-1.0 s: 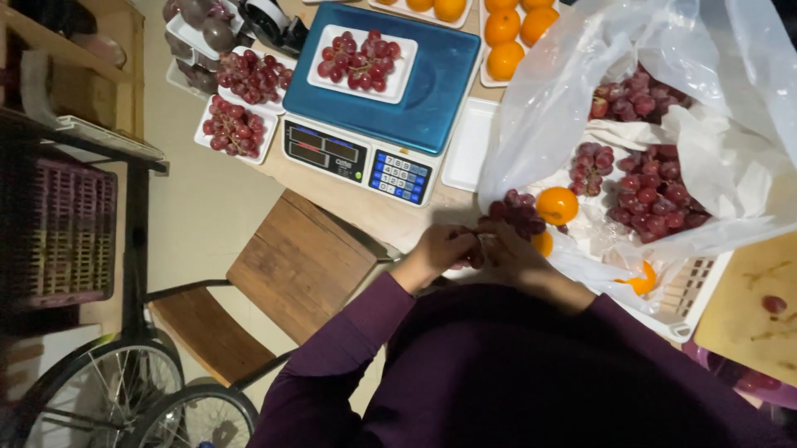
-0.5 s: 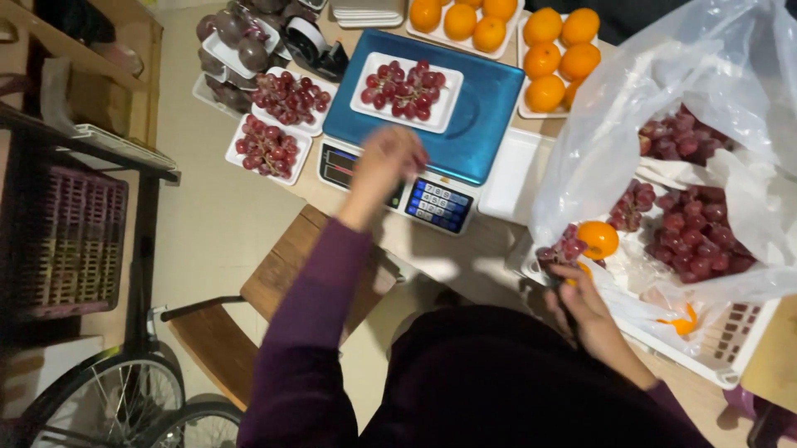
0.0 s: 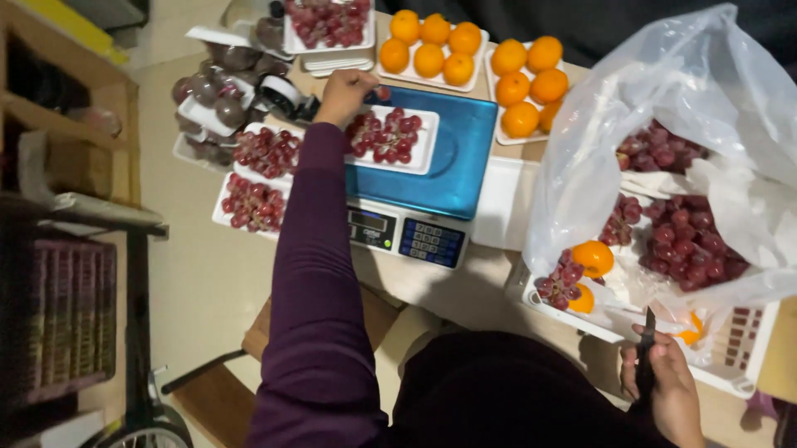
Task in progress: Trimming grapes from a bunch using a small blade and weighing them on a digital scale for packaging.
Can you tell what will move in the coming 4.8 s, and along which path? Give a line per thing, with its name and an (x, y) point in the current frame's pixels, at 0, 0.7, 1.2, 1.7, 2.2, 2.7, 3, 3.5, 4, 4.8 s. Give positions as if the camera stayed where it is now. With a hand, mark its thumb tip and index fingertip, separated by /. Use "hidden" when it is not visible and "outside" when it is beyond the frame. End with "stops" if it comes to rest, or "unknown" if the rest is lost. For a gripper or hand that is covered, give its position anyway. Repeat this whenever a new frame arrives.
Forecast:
bunch of red grapes: (560, 280) (560, 280) (560, 280) (567, 275) (611, 283) (672, 260) (687, 243) (654, 250) (697, 256) (686, 262)
blue utility knife: (645, 358) (642, 377) (665, 381) (679, 353) (680, 320) (664, 309) (714, 279) (718, 286) outside (737, 294)
left hand: (371, 79)/(375, 87) (371, 94)/(373, 104) (525, 188)/(566, 183) (574, 294)/(578, 271) (622, 286)/(624, 265) (683, 235)/(692, 205) (666, 206)/(662, 173) (611, 238)/(621, 259) (635, 250)/(628, 265) (664, 271)/(659, 267)
right hand: (659, 346)/(637, 329) (657, 357)/(635, 342) (679, 355)/(657, 344) (685, 324)/(662, 316) (671, 278)/(661, 269) (692, 248)/(647, 252) (703, 260)/(720, 238) (702, 259)/(726, 244) (777, 272)/outside (696, 269)/(708, 247)

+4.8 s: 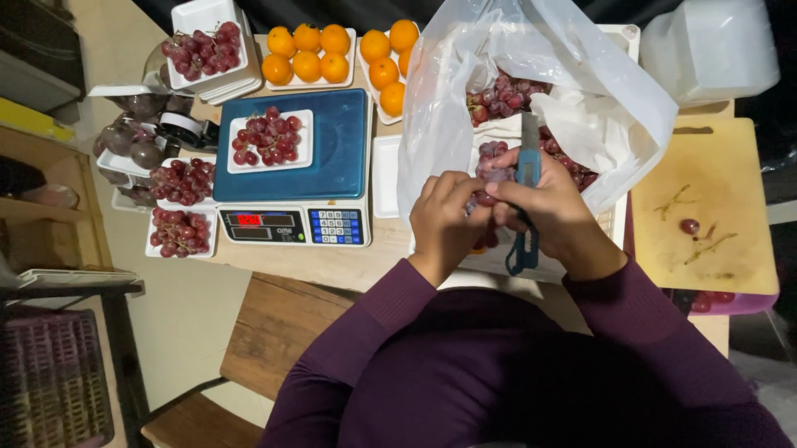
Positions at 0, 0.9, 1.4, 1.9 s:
bunch of red grapes: (491, 182) (469, 169) (472, 166) (472, 162)
blue utility knife: (527, 197) (537, 210) (536, 216) (508, 200)
left hand: (488, 195)/(479, 192) (459, 174)/(457, 177) (454, 170)/(463, 172) (473, 177)/(477, 176)
right hand: (490, 184)/(497, 163) (544, 170)/(507, 170) (533, 183)/(505, 172) (492, 196)/(485, 161)

